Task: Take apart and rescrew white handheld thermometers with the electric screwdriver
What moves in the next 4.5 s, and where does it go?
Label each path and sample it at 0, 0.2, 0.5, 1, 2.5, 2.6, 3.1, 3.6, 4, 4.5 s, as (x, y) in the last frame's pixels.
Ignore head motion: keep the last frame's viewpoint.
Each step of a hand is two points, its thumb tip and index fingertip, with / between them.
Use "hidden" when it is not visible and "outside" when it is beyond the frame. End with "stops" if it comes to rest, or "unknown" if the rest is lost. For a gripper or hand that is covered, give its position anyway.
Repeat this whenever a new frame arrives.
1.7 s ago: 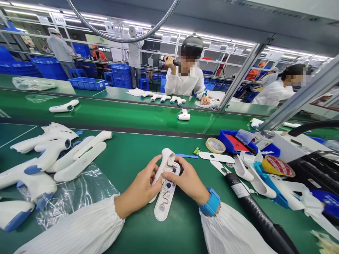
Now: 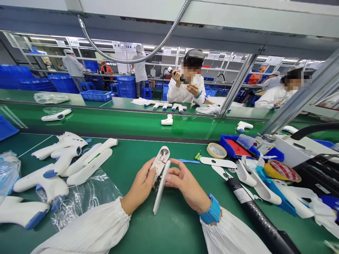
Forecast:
white thermometer body shell: (159, 164) (158, 156) (155, 161) (156, 161) (160, 162) (160, 162) (162, 164) (162, 164) (159, 163) (156, 170)
white oval cover with circuit board: (162, 186) (147, 184) (139, 183) (139, 183) (145, 188) (146, 188) (147, 190) (146, 190) (143, 185) (136, 182)
left hand: (158, 167)/(160, 159) (155, 164)/(160, 161) (156, 169)/(164, 160) (157, 168)/(165, 162) (158, 172)/(159, 182) (158, 172)/(159, 182) (159, 175)/(158, 183) (159, 174)/(157, 184) (155, 171)/(166, 166) (153, 170)/(165, 167)
right hand: (165, 176)/(167, 160) (156, 195)/(157, 165) (151, 213)/(142, 184) (151, 211)/(142, 190) (158, 185)/(158, 165) (158, 184)/(158, 165) (160, 183)/(158, 168) (159, 185)/(157, 169) (156, 192)/(152, 172) (149, 204)/(147, 178)

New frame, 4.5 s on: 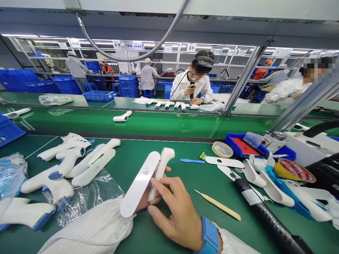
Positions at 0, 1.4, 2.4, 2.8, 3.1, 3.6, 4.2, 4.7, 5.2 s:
white oval cover with circuit board: (140, 183) (171, 189) (179, 187) stops
left hand: (157, 172)/(170, 168) (167, 170)/(167, 165) (164, 170)/(165, 173) (163, 169)/(165, 173) (163, 170)/(164, 174) (163, 173)/(164, 176) (164, 170)/(165, 174) (164, 169)/(164, 174) (163, 172)/(163, 175)
right hand: (154, 206)/(151, 180) (172, 174)/(170, 162) (173, 169)/(170, 164) (172, 170)/(170, 164) stops

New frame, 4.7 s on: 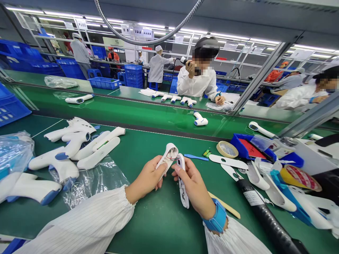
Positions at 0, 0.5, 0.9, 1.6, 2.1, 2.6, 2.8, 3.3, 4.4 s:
white thermometer body shell: (166, 162) (167, 160) (168, 160) (167, 160) (167, 160) (166, 150) (160, 161) stops
white oval cover with circuit board: (182, 181) (184, 181) (185, 180) (184, 180) (184, 180) (161, 188) (140, 182) (142, 158) (141, 159)
left hand: (169, 162)/(168, 166) (168, 165)/(168, 167) (167, 165)/(169, 167) (168, 164)/(169, 166) (169, 163)/(168, 165) (169, 159)/(170, 159) (164, 154)/(171, 155) (164, 160)/(170, 159) (162, 153)/(171, 156)
right hand: (176, 164)/(174, 156) (176, 164)/(176, 156) (177, 163)/(176, 155) (176, 163)/(176, 155) (176, 164)/(175, 156) (165, 195)/(168, 158) (151, 239)/(151, 175) outside/(136, 202) (170, 176)/(166, 167)

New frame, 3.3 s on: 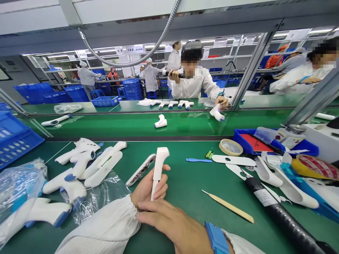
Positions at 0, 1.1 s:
left hand: (163, 168)/(168, 167) (160, 162)/(170, 164)
right hand: outside/(136, 216) (168, 185)/(163, 176)

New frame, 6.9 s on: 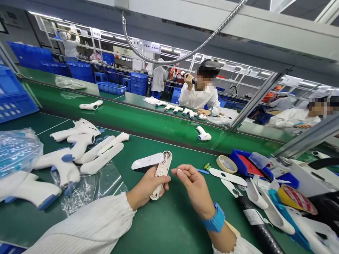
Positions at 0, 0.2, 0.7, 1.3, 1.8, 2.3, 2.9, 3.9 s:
white thermometer body shell: (162, 174) (160, 173) (158, 171) (157, 168) (164, 176) stops
tiny clear plastic piece: (179, 170) (173, 175) (169, 180) (170, 173) stops
left hand: (173, 176)/(169, 171) (170, 169)/(169, 169) (171, 173)/(166, 169) (168, 170)/(165, 164) (171, 186)/(172, 171) stops
right hand: (178, 170)/(177, 168) (174, 175)/(174, 175) (168, 182)/(168, 184) (172, 176)/(171, 174) (170, 177)/(169, 174) stops

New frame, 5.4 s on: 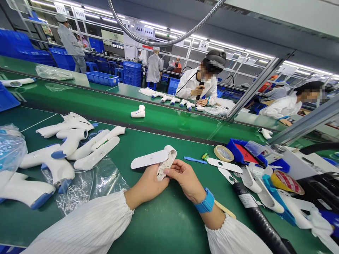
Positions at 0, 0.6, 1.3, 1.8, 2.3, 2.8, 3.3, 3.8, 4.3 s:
white thermometer body shell: (165, 167) (164, 165) (157, 165) (159, 168) (160, 167) (159, 167) (162, 162) stops
white oval cover with circuit board: (149, 159) (148, 159) (145, 153) (149, 155) (148, 155) (143, 155) (145, 160) (148, 159) (148, 158)
left hand: (171, 177)/(173, 158) (170, 176)/(172, 162) (164, 167)/(173, 156) (159, 171)/(173, 168) (163, 174)/(165, 176) (172, 172)/(169, 165) (169, 165)/(167, 160) (168, 165)/(167, 166) (169, 163)/(167, 165)
right hand: (165, 170)/(167, 164) (171, 161)/(166, 166) (179, 158)/(171, 158) (177, 164)/(171, 159) (173, 174)/(160, 165) (171, 169)/(166, 161) (173, 162)/(169, 158) (174, 160)/(166, 158) (171, 162)/(165, 158)

